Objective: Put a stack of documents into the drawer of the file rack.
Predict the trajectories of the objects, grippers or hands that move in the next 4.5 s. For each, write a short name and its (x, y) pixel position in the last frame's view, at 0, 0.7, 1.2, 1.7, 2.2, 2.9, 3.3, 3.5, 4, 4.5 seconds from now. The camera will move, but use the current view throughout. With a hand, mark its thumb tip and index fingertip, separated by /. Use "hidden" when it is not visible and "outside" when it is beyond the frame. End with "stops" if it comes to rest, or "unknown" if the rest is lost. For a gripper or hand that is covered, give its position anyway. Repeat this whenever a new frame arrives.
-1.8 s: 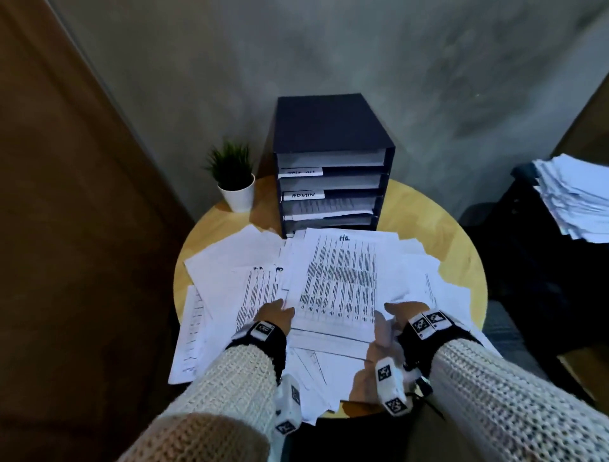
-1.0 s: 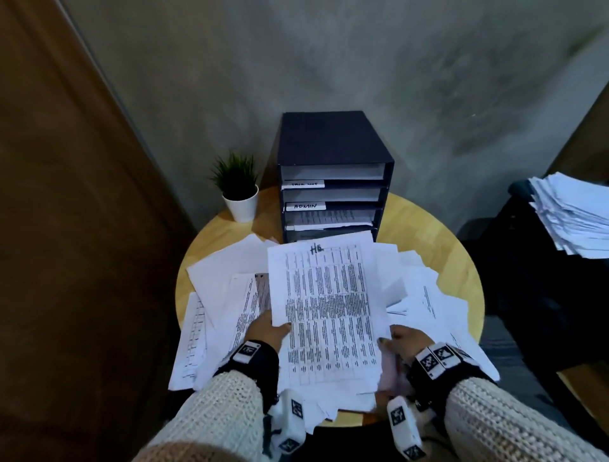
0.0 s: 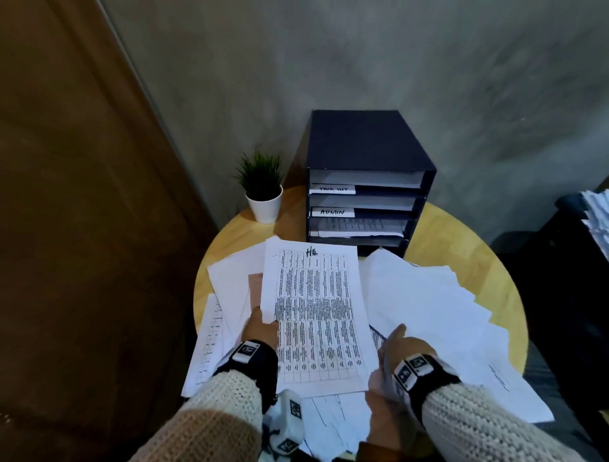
stack of printed HR documents: (314, 316) (296, 307) (285, 315) (305, 311) (345, 337) (329, 324) (322, 319) (311, 318) (316, 310) (299, 245)
printed sheet with red heading: (409, 300) (398, 268) (365, 327) (363, 347) (399, 350) (379, 342) (371, 340) (362, 340) (398, 333) (398, 331)
left hand: (273, 321)/(255, 306) (252, 325)/(244, 308) (279, 333)/(270, 311) (307, 343)/(304, 325) (302, 330)/(289, 316) (291, 342)/(283, 296) (292, 333)/(294, 310) (297, 331)/(293, 330) (272, 308)/(261, 300) (245, 262)/(243, 256)
right hand: (389, 351)/(406, 323) (456, 295)/(434, 281) (443, 343)/(444, 330) (419, 341)/(426, 344) (453, 355)/(463, 354) (437, 349)/(450, 353) (422, 346)/(428, 351) (410, 344)/(414, 353) (453, 345)/(455, 341) (445, 318)/(453, 318)

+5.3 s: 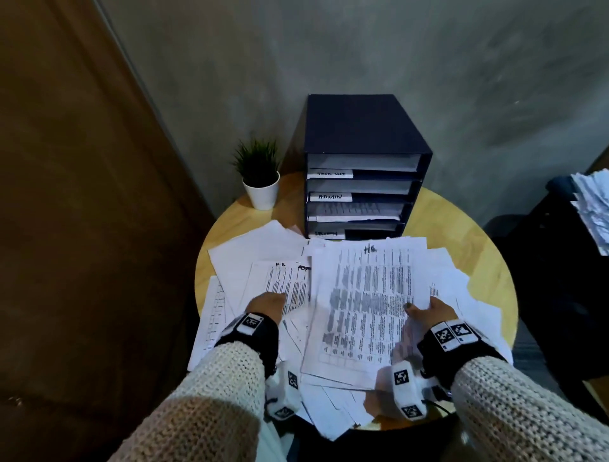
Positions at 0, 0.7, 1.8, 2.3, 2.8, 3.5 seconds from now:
stack of printed HR documents: (366, 307) (372, 325) (433, 293) (367, 301) (406, 330) (402, 324)
printed sheet with red heading: (400, 285) (404, 258) stops
HR sheet with scribbled black heading: (281, 286) (283, 299) (363, 281) (370, 297) hidden hidden
printed sheet with red IT mark: hidden hidden hidden hidden (329, 325) (327, 278)
left hand: (280, 298)/(279, 297) (262, 305)/(247, 300) (296, 242)/(297, 235) (312, 280)/(298, 264) (316, 318)/(310, 309) (297, 253)/(297, 251)
right hand: (408, 302)/(419, 305) (412, 321)/(433, 324) (428, 308)/(440, 303) unknown

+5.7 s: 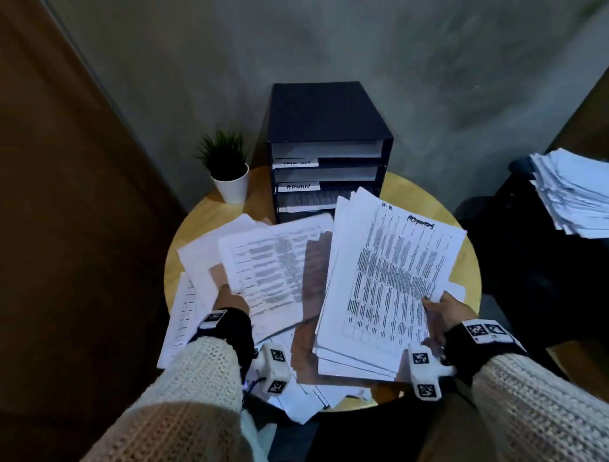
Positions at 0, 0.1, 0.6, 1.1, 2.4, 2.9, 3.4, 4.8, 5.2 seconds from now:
stack of printed HR documents: (390, 281) (378, 286) (362, 308) (362, 307) (362, 310) (363, 310) (370, 309) hidden hidden
printed sheet with red IT mark: (281, 271) (283, 286) (293, 308) (293, 308) (293, 308) (293, 308) (293, 308) hidden hidden
printed task list sheet: hidden hidden hidden hidden (272, 341) (269, 336) (251, 262) hidden hidden
left hand: (235, 296)/(229, 289) (254, 298)/(249, 292) (258, 304)/(243, 299) (275, 314)/(244, 300) (264, 319)/(244, 305) (256, 304)/(236, 299) (187, 260)/(185, 250) (235, 299)/(226, 301) (233, 293)/(226, 294)
right hand: (420, 300)/(421, 302) (413, 297)/(417, 299) (395, 310)/(414, 308) (396, 312)/(416, 308) (397, 313)/(414, 304) (399, 315)/(412, 309) (407, 321)/(416, 314) unknown

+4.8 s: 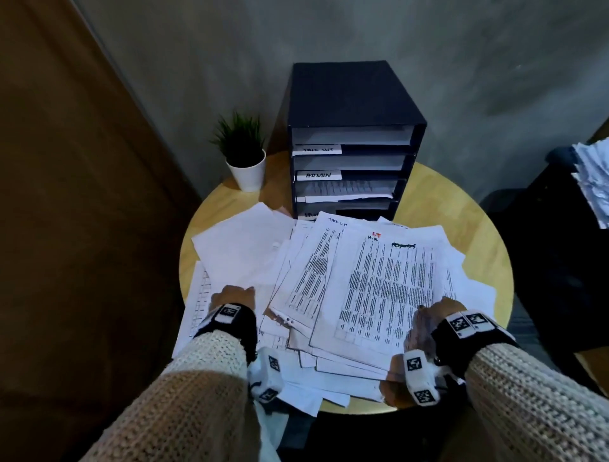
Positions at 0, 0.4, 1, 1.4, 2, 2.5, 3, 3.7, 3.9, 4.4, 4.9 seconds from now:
stack of printed HR documents: hidden hidden (387, 294) (408, 284) (386, 296) (385, 296) (386, 295) (392, 298) (394, 297) (386, 294) (382, 296)
printed task list sheet with blue mark: hidden (265, 280) (249, 240) (283, 214) (318, 276) (332, 246) (327, 253) (353, 243) (366, 244) (322, 267) (322, 265)
left hand: (250, 291)/(241, 293) (248, 285)/(241, 286) (201, 226)/(205, 219) (217, 205)/(213, 196) (302, 276)/(292, 272) (325, 275)/(321, 275) (326, 293)/(318, 276) (335, 291)/(354, 266) (343, 301)/(368, 275) (283, 284)/(273, 279) (302, 278)/(295, 295)

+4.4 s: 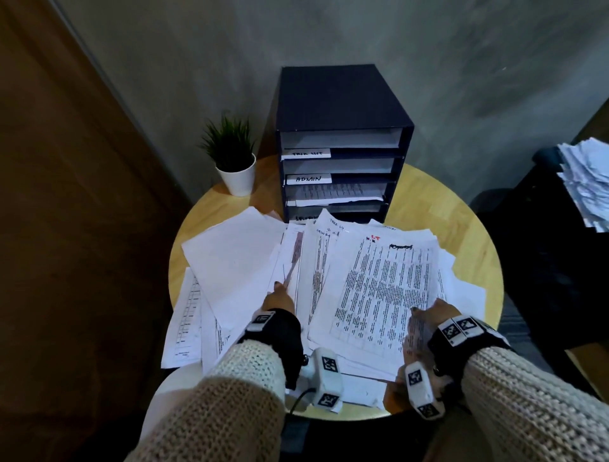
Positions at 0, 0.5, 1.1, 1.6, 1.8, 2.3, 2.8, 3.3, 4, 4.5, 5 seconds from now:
stack of printed HR documents: (379, 297) (375, 299) (380, 296) (383, 299) (385, 302) (397, 318) (396, 301) (388, 299) (369, 299) (363, 302) (363, 300)
printed task list sheet with blue mark: (314, 271) (314, 270) (316, 277) (310, 287) (310, 306) hidden hidden hidden hidden hidden hidden
printed sheet headed Task List: hidden hidden (289, 256) (271, 196) (311, 206) (342, 285) (326, 284) (274, 287) (299, 289) hidden hidden
left hand: (274, 290)/(264, 285) (294, 283)/(287, 301) (266, 261)/(269, 259) (229, 158)/(227, 155) (274, 142)/(270, 133) (318, 227)/(321, 209) (284, 286)/(268, 287) (220, 276)/(216, 268) (294, 296)/(291, 286) (307, 281)/(305, 277) (297, 288)/(296, 279)
right hand: (412, 305)/(430, 310) (414, 306)/(430, 309) (416, 307)/(431, 307) (427, 314)/(432, 306) (430, 314)/(432, 305) (408, 311)/(416, 304) (402, 307)/(413, 300) (431, 303)/(439, 300) (407, 299)/(420, 291) (401, 297)/(425, 295) (400, 303)/(422, 300)

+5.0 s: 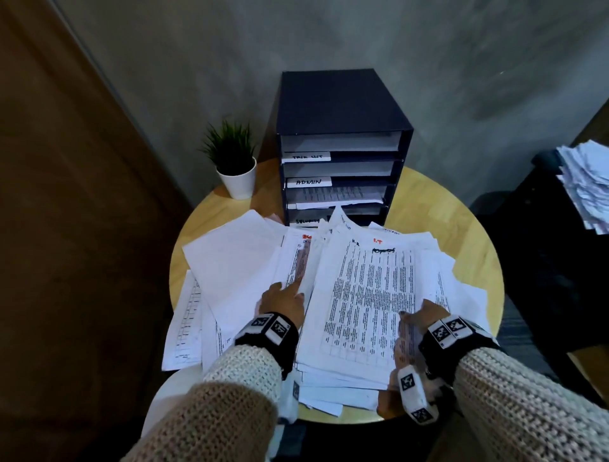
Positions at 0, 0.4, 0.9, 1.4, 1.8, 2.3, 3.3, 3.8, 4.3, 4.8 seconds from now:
stack of printed HR documents: (364, 303) (363, 306) (365, 302) (366, 304) (363, 305) (372, 305) (370, 304) (372, 307) (397, 319) (386, 312)
printed sheet headed Task List: hidden hidden hidden (292, 260) (292, 260) (292, 260) (296, 249) (321, 186) (339, 300) (310, 280)
left hand: (297, 291)/(297, 281) (301, 290)/(291, 280) (303, 293)/(311, 278) (313, 298)/(314, 257) (302, 286)/(296, 284) (339, 287)/(323, 289) (296, 271)/(302, 276) (254, 206)/(262, 202) (267, 292)/(272, 288) (248, 288)/(231, 279)
right hand: (401, 305)/(423, 302) (400, 305)/(422, 302) (400, 306)/(421, 304) (400, 306)/(423, 302) (399, 309)/(417, 315) (402, 308)/(424, 304) (408, 305)/(432, 299) (418, 306)/(438, 302) (415, 315)/(436, 307) (417, 309)/(433, 301)

